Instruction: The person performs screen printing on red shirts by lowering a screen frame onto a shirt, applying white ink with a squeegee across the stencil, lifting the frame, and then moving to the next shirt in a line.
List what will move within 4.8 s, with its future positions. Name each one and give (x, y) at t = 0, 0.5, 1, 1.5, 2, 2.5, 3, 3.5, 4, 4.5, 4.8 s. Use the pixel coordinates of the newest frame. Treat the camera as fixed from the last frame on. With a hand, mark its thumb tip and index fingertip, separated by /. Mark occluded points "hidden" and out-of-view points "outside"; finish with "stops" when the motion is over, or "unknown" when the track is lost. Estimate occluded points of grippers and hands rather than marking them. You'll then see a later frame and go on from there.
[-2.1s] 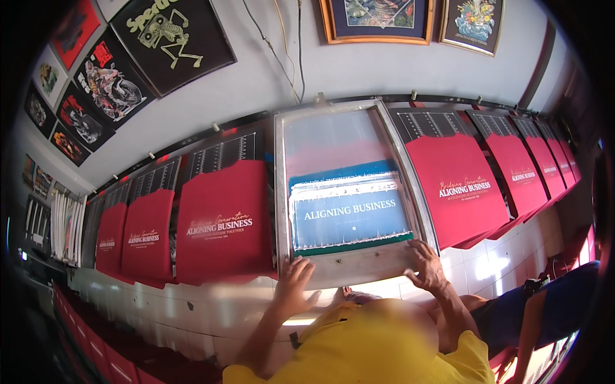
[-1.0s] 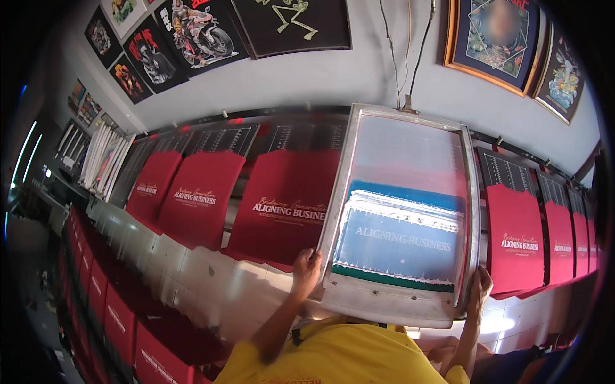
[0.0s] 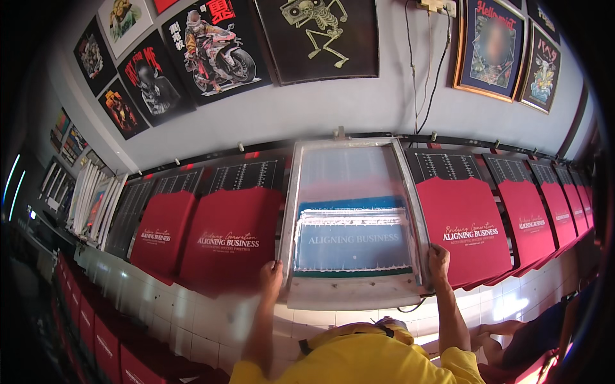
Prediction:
wide squeegee with green blade: (354, 290) (354, 293) (354, 292) (353, 293) (353, 292) (349, 285) (356, 235) (358, 213) (357, 279) (354, 277) (355, 260)
left hand: (279, 262)/(279, 270) (279, 265)/(279, 270) (276, 264)/(273, 269) (280, 264)/(276, 270) (280, 273)/(281, 272) (357, 314)/(366, 317) (353, 305)/(359, 315) (353, 311)/(357, 318) (352, 308)/(358, 316) (311, 283)/(314, 274) (309, 267)/(313, 261)
right hand: (432, 249)/(430, 245) (431, 251)/(429, 247) (429, 247)/(427, 246) (427, 246)/(426, 244) (416, 250)/(420, 241) (377, 290)/(371, 282) (375, 240)/(371, 234) (373, 221)/(373, 212) (378, 277)/(377, 274) (397, 275)/(392, 268) (402, 263)/(401, 259)

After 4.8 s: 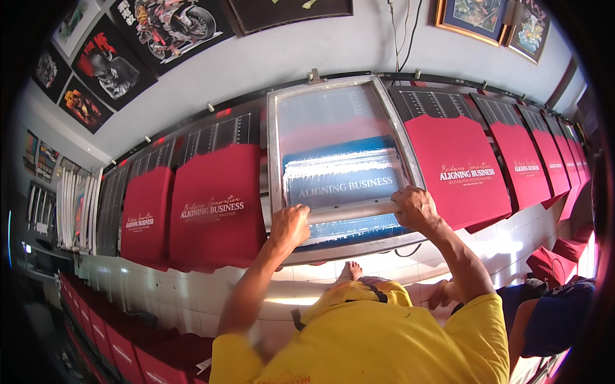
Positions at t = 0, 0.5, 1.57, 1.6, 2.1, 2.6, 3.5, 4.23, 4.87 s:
metal screen printing frame with blue stencil: (341, 161) (341, 161) (341, 161) (341, 161) (341, 161) (341, 161) (338, 160) (280, 173) (219, 186)
wide squeegee with green blade: (350, 208) (350, 219) (346, 198) (345, 193) (349, 196) (355, 245) (357, 245) (295, 267) (231, 259)
left hand: (301, 222)/(304, 215) (301, 228)/(306, 219) (296, 208)/(303, 199) (296, 204)/(303, 194) (297, 206)/(301, 199) (308, 261)/(313, 242) (267, 224)/(272, 232) (215, 239)/(219, 242) (173, 235)/(178, 238)
right hand: (401, 207)/(399, 203) (397, 216)/(395, 208) (393, 195)/(392, 191) (392, 191)/(391, 186) (400, 193)/(398, 190) (390, 256)/(395, 232) (431, 188)/(426, 178) (383, 203)/(381, 197) (296, 208)/(300, 200)

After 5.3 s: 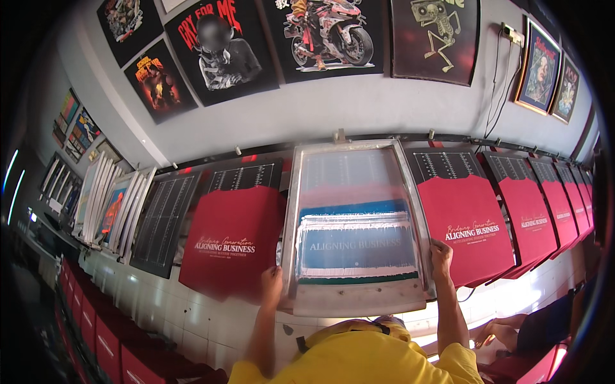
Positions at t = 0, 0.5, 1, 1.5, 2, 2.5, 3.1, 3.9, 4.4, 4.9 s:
wide squeegee with green blade: (359, 296) (357, 298) (353, 300) (357, 287) (356, 267) (353, 262) (353, 255) (354, 291) (354, 299) (351, 300)
left hand: (278, 266)/(281, 272) (280, 269)/(281, 276) (299, 304)/(295, 287) (302, 295)/(307, 285) (304, 268)/(308, 263) (299, 266)/(303, 259) (304, 256)/(307, 253) (298, 296)/(306, 287) (305, 313)/(307, 293) (270, 280)/(270, 285)
right hand: (432, 247)/(431, 240) (429, 245)/(427, 245) (401, 305)/(406, 281) (413, 288)/(412, 283) (409, 268)/(406, 262) (411, 262)/(407, 257) (407, 258)/(403, 251) (410, 292)/(406, 283) (390, 309)/(402, 288) (423, 266)/(428, 257)

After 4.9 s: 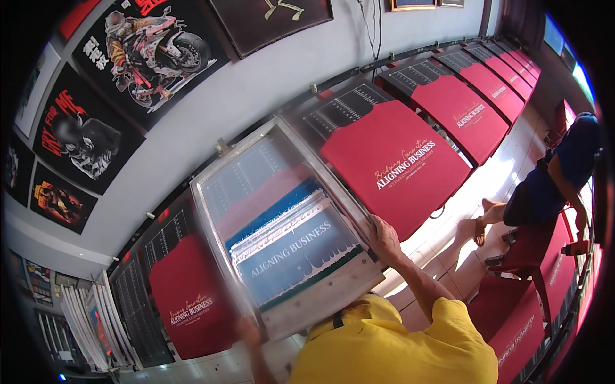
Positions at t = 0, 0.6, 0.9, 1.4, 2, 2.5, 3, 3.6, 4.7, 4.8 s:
metal screen printing frame with blue stencil: (281, 226) (276, 225) (240, 246) (196, 284) (192, 279) (190, 281) (192, 282) (190, 282) (184, 288) (184, 288)
wide squeegee with green blade: (322, 295) (324, 295) (294, 317) (241, 340) (235, 336) (233, 338) (232, 341) (230, 343) (220, 348) (219, 347)
left hand: (244, 315)/(248, 319) (243, 317)/(244, 314) (216, 330)/(219, 328) (185, 345)/(189, 344) (181, 339)/(186, 339) (180, 341)/(185, 344) (179, 340)/(185, 347) (181, 341)/(183, 341) (192, 361)/(190, 354) (191, 357)/(189, 352)
right hand: (372, 225)/(372, 214) (375, 220)/(376, 214) (349, 246)/(346, 244) (273, 296)/(270, 289) (265, 293)/(265, 284) (267, 294)/(268, 293) (265, 296)/(266, 287) (253, 302)/(249, 290) (243, 345)/(234, 341) (242, 342)/(234, 338)

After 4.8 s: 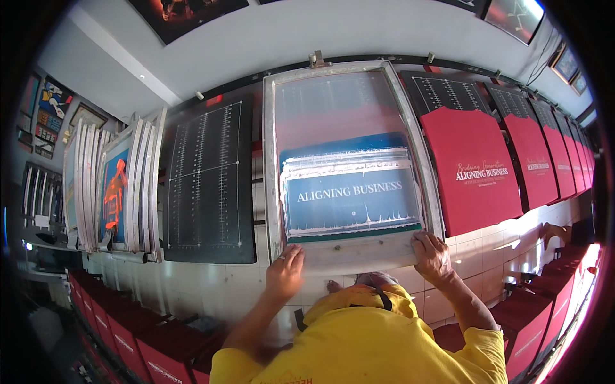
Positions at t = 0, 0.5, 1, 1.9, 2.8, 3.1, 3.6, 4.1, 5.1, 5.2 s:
metal screen printing frame with blue stencil: (346, 159) (346, 159) (346, 159) (346, 159) (346, 159) (346, 156) (343, 155) (325, 164) (188, 383) (184, 383)
wide squeegee with green blade: (358, 252) (344, 176) (356, 247) (355, 219) (354, 246) (350, 249) (346, 247) (329, 264) (286, 383) outside
left hand: (295, 261)/(301, 251) (283, 190)/(291, 178) (295, 253)/(301, 245) (284, 233)/(292, 221) (274, 248)/(266, 235) (262, 233)/(262, 233) (253, 222)/(255, 228) (226, 250)/(227, 252) outside outside
right hand: (420, 248)/(417, 240) (409, 173)/(405, 170) (420, 240)/(416, 230) (423, 215)/(419, 210) (431, 217)/(436, 207) (434, 209)/(432, 203) (429, 202)/(428, 200) (426, 215)/(423, 205) (243, 352)/(231, 337) (232, 352)/(222, 339)

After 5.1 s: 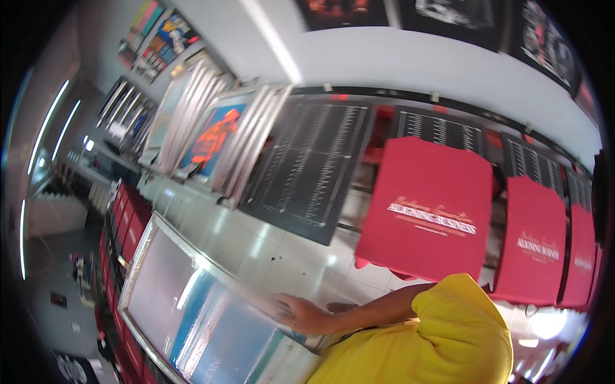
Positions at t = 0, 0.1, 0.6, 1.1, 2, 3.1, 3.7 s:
metal screen printing frame with blue stencil: (207, 317) (199, 315) (156, 313) (135, 270) (118, 230) (120, 186) (123, 170)
wide squeegee with green blade: (286, 365) (276, 361) (232, 345) (191, 299) (151, 249) (136, 198) (136, 180)
left hand: (186, 372)/(192, 371) (187, 382)/(193, 380) outside (163, 348)/(172, 347) (129, 284)/(134, 286) (119, 214)/(122, 214) (121, 194)/(123, 195)
right hand: (278, 315)/(274, 297) (265, 311)/(261, 296) (211, 280)/(209, 274) (173, 243)/(174, 242) (145, 213)/(147, 212) (144, 173)/(144, 172) (142, 158)/(144, 157)

